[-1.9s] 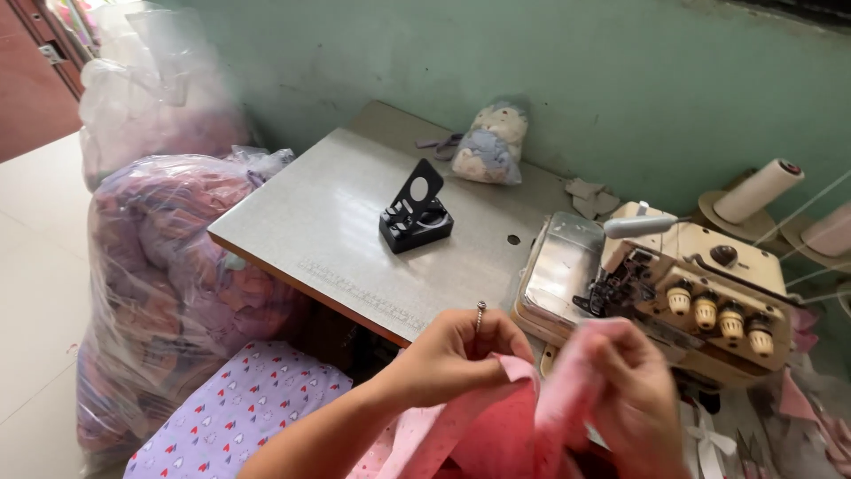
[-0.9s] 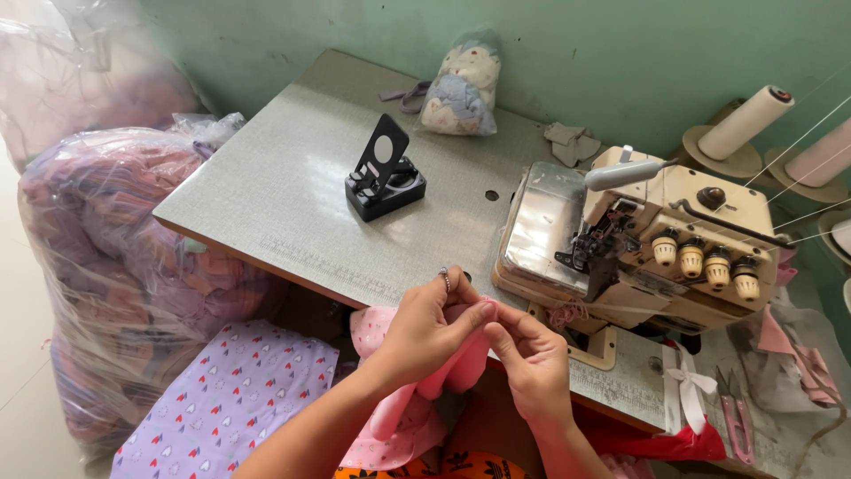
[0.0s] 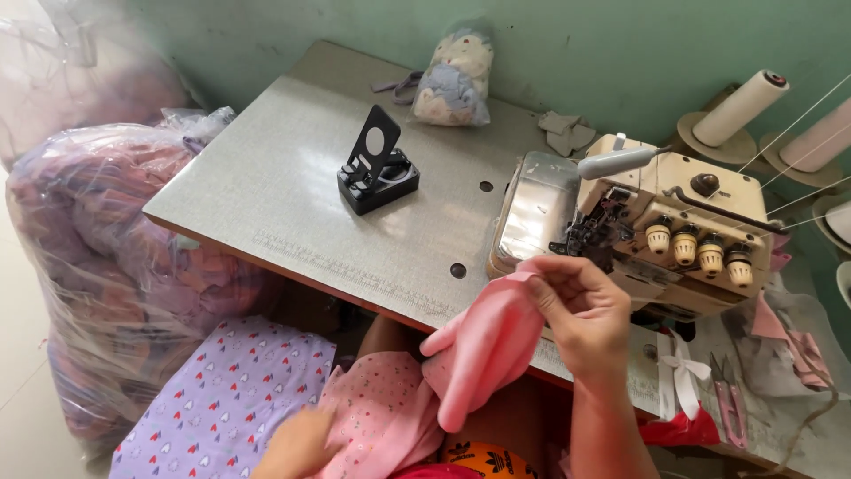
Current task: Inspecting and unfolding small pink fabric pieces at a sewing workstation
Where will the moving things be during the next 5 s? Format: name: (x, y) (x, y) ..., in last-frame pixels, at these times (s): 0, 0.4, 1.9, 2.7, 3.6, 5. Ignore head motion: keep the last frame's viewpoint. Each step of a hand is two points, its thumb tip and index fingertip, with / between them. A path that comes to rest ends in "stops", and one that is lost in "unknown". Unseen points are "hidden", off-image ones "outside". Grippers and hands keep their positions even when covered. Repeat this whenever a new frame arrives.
pink patterned fabric piece: (485, 343) (457, 380) (480, 298) (494, 298) (532, 307) (573, 329)
left hand: (358, 428)/(354, 393) (492, 331)/(496, 318) (629, 135)/(617, 145) (651, 97)/(619, 122) (438, 126)/(447, 148) (506, 185)/(501, 174)
right hand: (526, 285)/(533, 264) (492, 327)/(494, 302) (518, 312)/(505, 300) (488, 320)/(504, 322) (660, 325)/(657, 325) (753, 393)/(760, 393)

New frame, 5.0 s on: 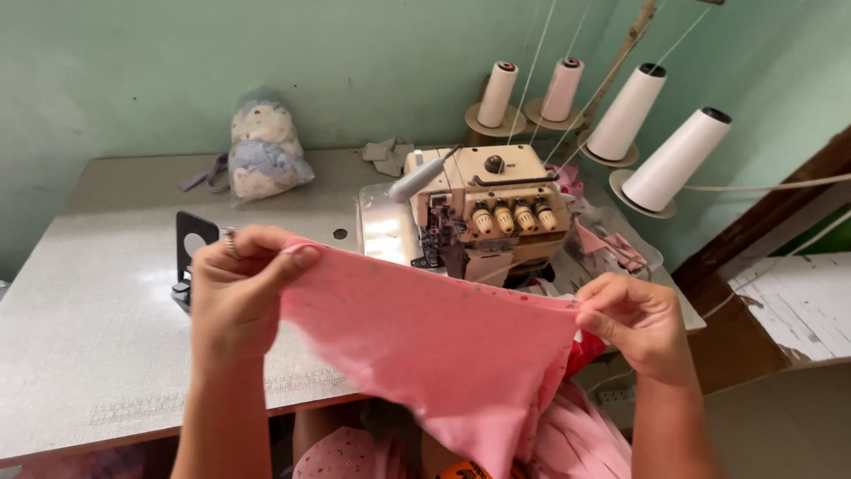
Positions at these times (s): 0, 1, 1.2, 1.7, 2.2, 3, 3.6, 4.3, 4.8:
pink patterned fabric piece: (432, 346) (317, 377) (270, 390) (261, 319) (281, 337) (326, 326) (343, 347) (363, 339) (362, 338)
left hand: (311, 255)/(301, 247) (298, 218)/(286, 224) (348, 159)/(327, 166) (220, 96)/(183, 111) (176, 120)/(176, 136) (340, 169)/(342, 173) (414, 259)/(412, 261) (444, 264)/(432, 252) (440, 277)/(433, 260)
right hand: (581, 317)/(585, 314) (429, 361)/(430, 360) (376, 327)/(385, 334) (389, 321)/(389, 318) (437, 320)/(432, 314) (431, 392)/(441, 389) (498, 417)/(506, 408) (522, 390)/(525, 394) (531, 378)/(527, 381)

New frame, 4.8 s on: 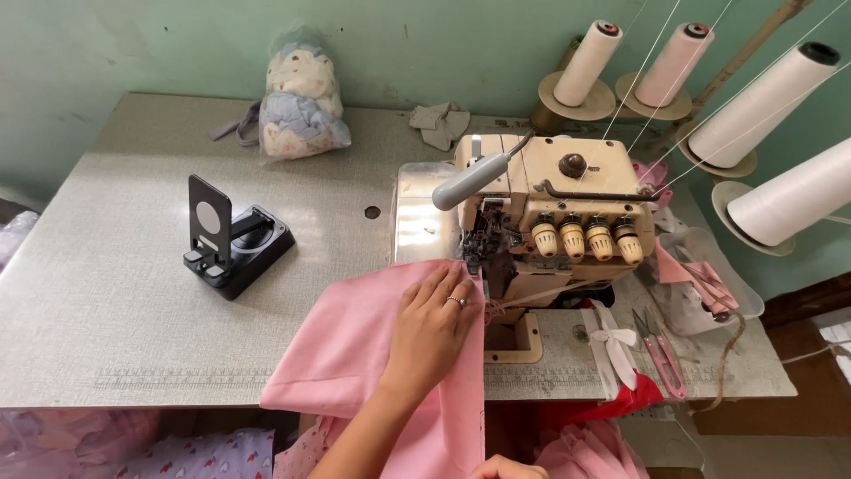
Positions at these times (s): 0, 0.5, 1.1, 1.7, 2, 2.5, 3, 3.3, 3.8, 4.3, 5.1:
pink patterned fabric piece: (372, 359) (375, 349) (366, 346) (404, 341) (367, 333) (381, 324) (382, 323) (357, 297) (486, 389) (499, 404) outside
left hand: (473, 305)/(469, 282) (486, 295)/(464, 254) (479, 296)/(454, 242) (485, 289)/(444, 212) (472, 406)/(444, 287) (397, 387)/(422, 370) (401, 285)/(427, 276) (395, 233)/(415, 222) (463, 441)/(467, 423) (417, 399)/(420, 387) outside

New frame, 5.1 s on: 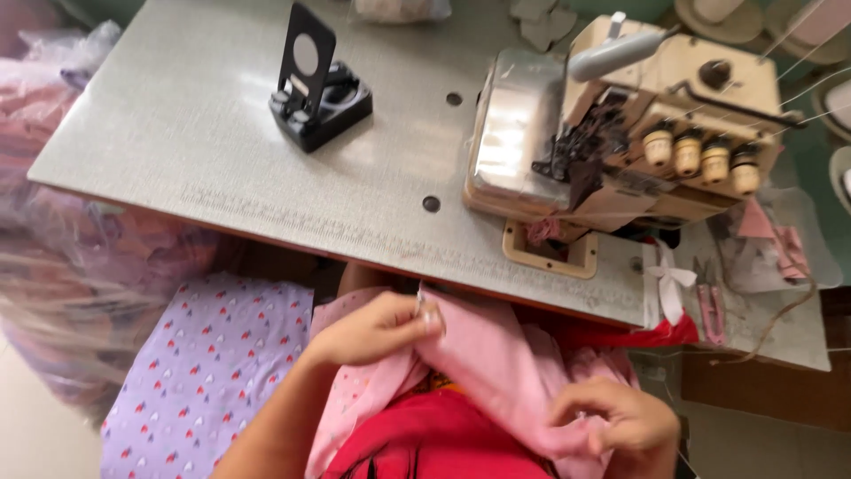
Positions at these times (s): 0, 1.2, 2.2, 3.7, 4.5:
pink patterned fabric piece: (492, 366) (422, 394) (469, 371) (500, 263) (493, 248)
left hand: (437, 324)/(426, 342) (402, 332)/(400, 325) (471, 310)/(465, 308) (400, 53)/(325, 63) (317, 117)/(286, 137)
right hand: (595, 421)/(559, 419) (422, 334)/(429, 328) (489, 318)/(493, 331) (630, 261)/(611, 258) (631, 255)/(645, 272)

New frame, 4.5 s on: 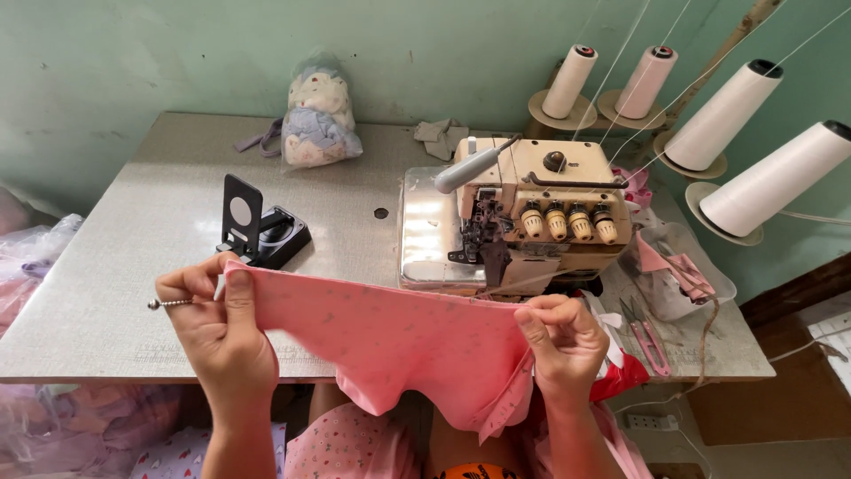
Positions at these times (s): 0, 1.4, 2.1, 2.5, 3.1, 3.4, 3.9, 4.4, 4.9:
pink patterned fabric piece: (399, 339) (387, 334) (387, 319) (395, 312) (404, 307) (400, 291) (378, 297) (360, 330) (472, 367)
left hand: (233, 272)/(209, 293) (475, 269)/(472, 252) (483, 273)/(464, 236) (490, 267)/(461, 217) (441, 357)/(441, 336) (408, 325)/(442, 323) (412, 244)/(438, 232) (415, 382)/(421, 370) (461, 344)/(454, 343)
right hand: (523, 316)/(538, 328) (574, 406)/(566, 410) (551, 402)/(560, 395) (467, 405)/(466, 405) (495, 383)/(493, 373) (490, 377)/(485, 364) (474, 278)/(469, 265) (450, 319)/(441, 306) (480, 314)/(475, 319)

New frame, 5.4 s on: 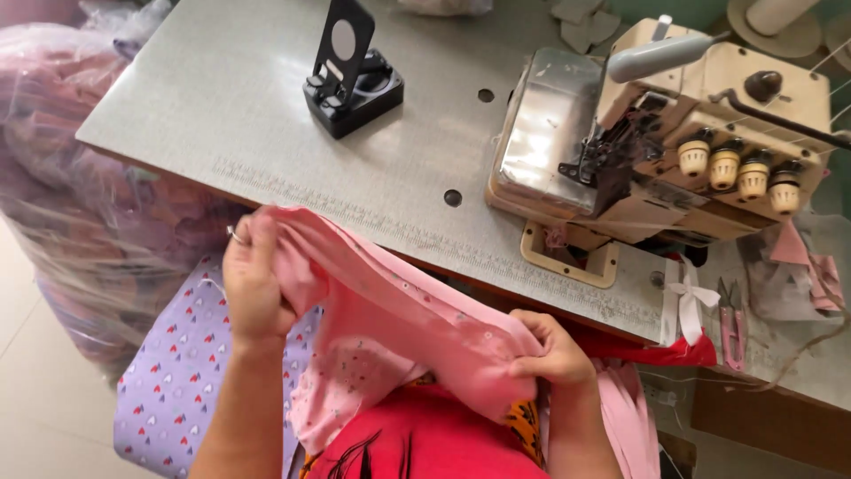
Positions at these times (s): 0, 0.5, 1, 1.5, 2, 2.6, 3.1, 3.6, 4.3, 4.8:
pink patterned fabric piece: (399, 313) (365, 311) (425, 329) (403, 332) (381, 333) (355, 348) (356, 342) (357, 340) (453, 219) (443, 105)
left hand: (272, 223)/(275, 244) (457, 340)/(433, 317) (355, 295)/(360, 300) (322, 320)/(315, 306) (314, 307)/(307, 319) (342, 309)/(342, 303) (354, 316)/(363, 307) (355, 319)/(365, 307) outside/(578, 15) unknown
right hand: (500, 371)/(501, 346) (455, 315)/(447, 331) (586, 350)/(582, 344) (396, 354)/(408, 351) (345, 395)/(339, 392) (346, 343)/(342, 341) (352, 314)/(357, 313) (353, 308)/(358, 311) (439, 309)/(444, 278) (536, 265)/(537, 261)

